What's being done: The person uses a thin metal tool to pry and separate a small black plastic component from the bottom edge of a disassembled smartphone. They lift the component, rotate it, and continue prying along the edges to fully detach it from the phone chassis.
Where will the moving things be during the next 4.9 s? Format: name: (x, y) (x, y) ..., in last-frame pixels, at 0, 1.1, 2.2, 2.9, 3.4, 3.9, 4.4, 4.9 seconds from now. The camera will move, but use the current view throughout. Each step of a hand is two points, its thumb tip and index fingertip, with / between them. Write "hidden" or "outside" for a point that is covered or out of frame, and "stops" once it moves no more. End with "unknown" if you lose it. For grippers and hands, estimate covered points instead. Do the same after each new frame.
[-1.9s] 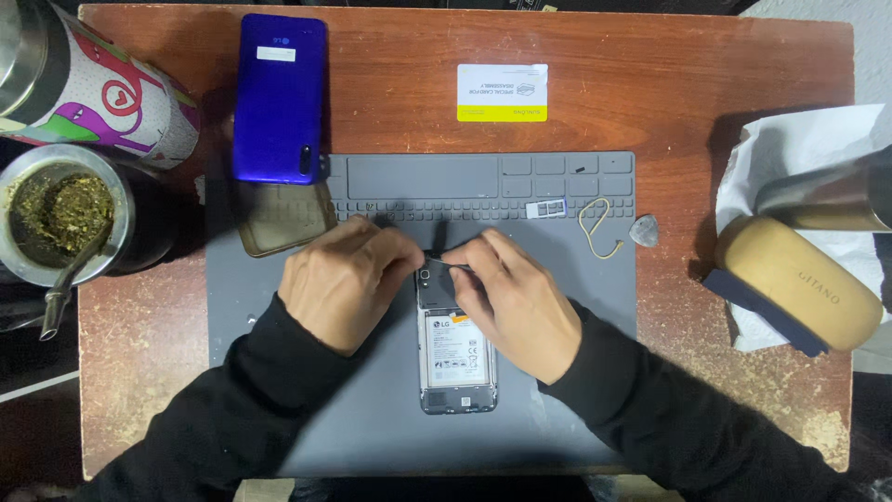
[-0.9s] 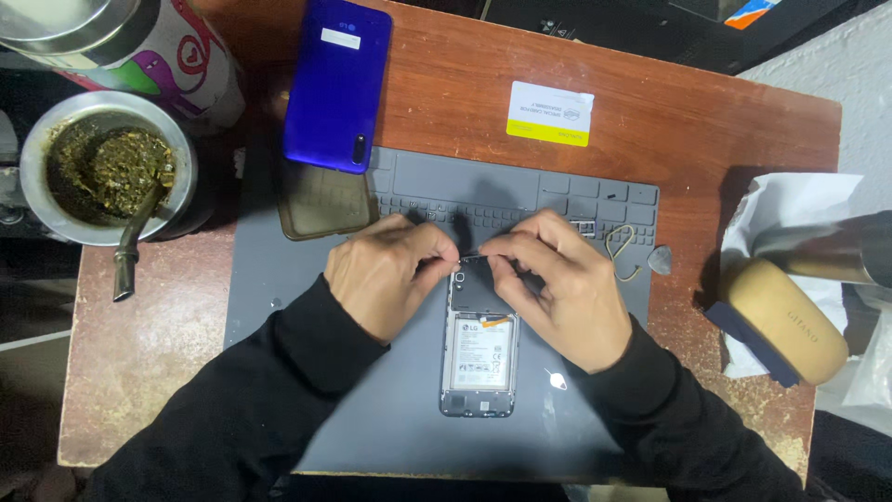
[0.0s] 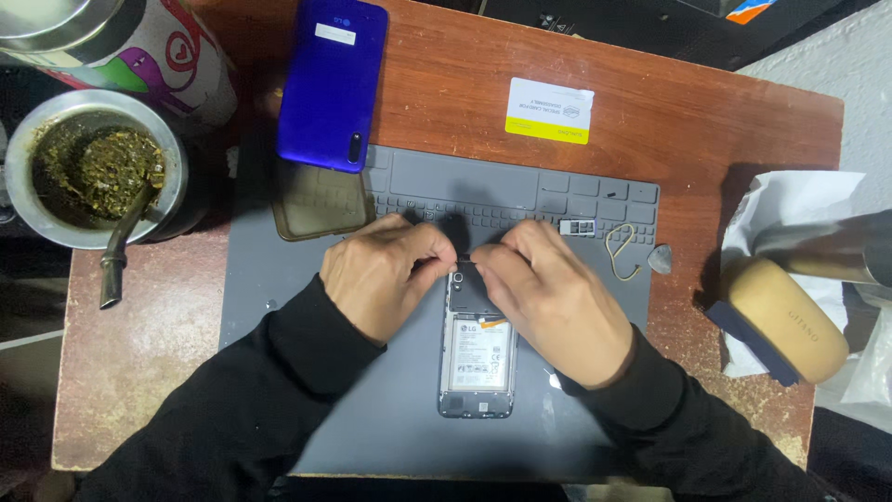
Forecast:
thin metal tool with black handle: (466, 259) (458, 263) (449, 270) hidden hidden hidden hidden hidden
left hand: (446, 266)/(437, 268) (443, 263)/(437, 262) (443, 272)/(440, 260) (397, 210)/(387, 186) (402, 213)/(400, 214) (404, 206)/(399, 213) (403, 195)/(392, 202) (397, 198)/(402, 211)
right hand: (484, 260)/(485, 270) (473, 263)/(490, 265) (462, 266)/(485, 270) (462, 267)/(489, 270) (448, 263)/(481, 266) (448, 265)/(473, 267) (458, 259)/(485, 272) (470, 254)/(494, 271)

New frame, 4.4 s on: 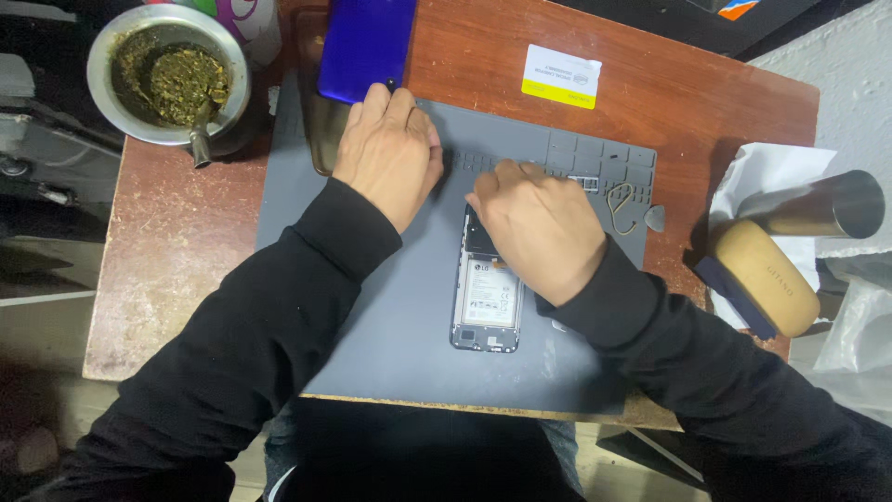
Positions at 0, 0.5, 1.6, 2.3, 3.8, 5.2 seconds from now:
thin metal tool with black handle: hidden hidden (530, 215) (499, 227) (485, 224) (520, 234)
left hand: (429, 138)/(418, 143) (424, 139)/(429, 148) (484, 235)/(470, 225) (483, 250)/(475, 238) (456, 246)/(453, 236) (459, 243)/(460, 235)
right hand: (477, 197)/(502, 209) (489, 191)/(510, 206) (547, 239)/(527, 232) (498, 248)/(493, 248) (477, 245)/(474, 245) (522, 234)/(518, 228)

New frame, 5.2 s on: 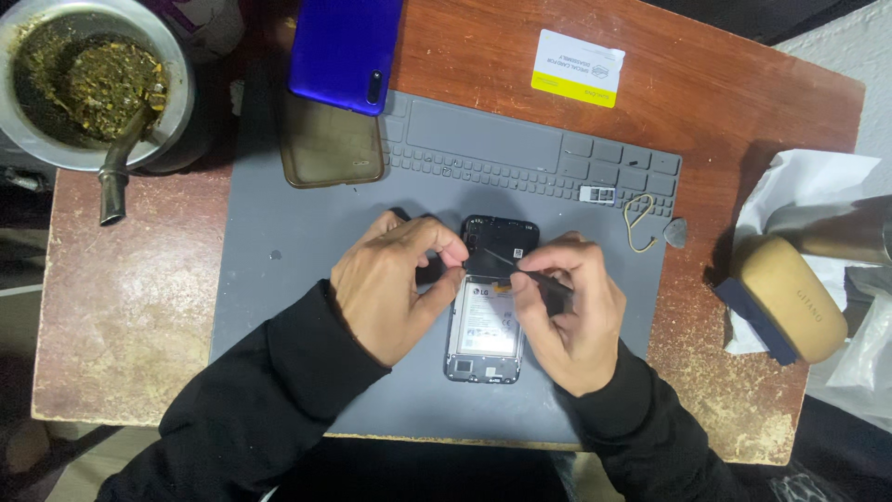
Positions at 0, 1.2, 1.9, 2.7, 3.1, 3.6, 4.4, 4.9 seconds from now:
thin metal tool with black handle: (524, 272) (490, 272) (485, 276) (483, 275) (470, 280) (460, 284) stops
right hand: (526, 273)/(522, 265) (509, 265)/(497, 269) (507, 273)/(493, 278) (497, 282)/(489, 283) (487, 282)/(498, 289) (486, 279)/(500, 305) (475, 283)/(508, 295) (487, 291)/(492, 288)

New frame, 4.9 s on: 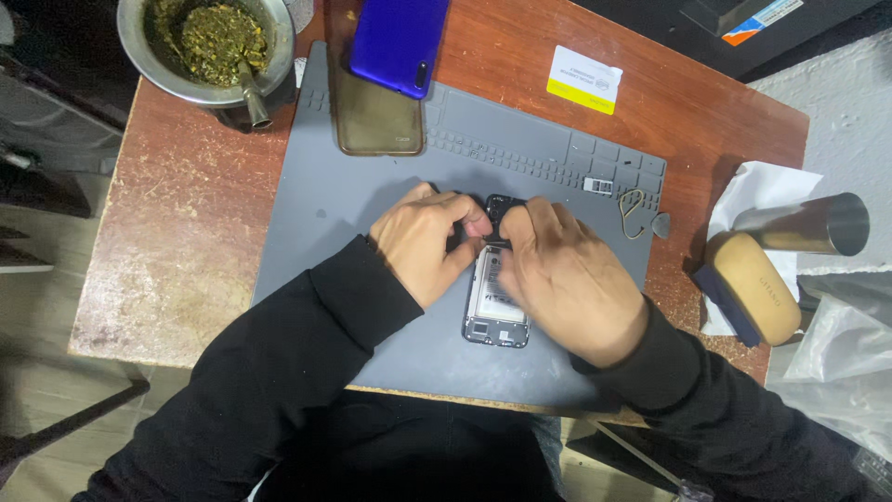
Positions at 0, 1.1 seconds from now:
right hand: (513, 252)/(520, 247) (493, 242)/(523, 250)

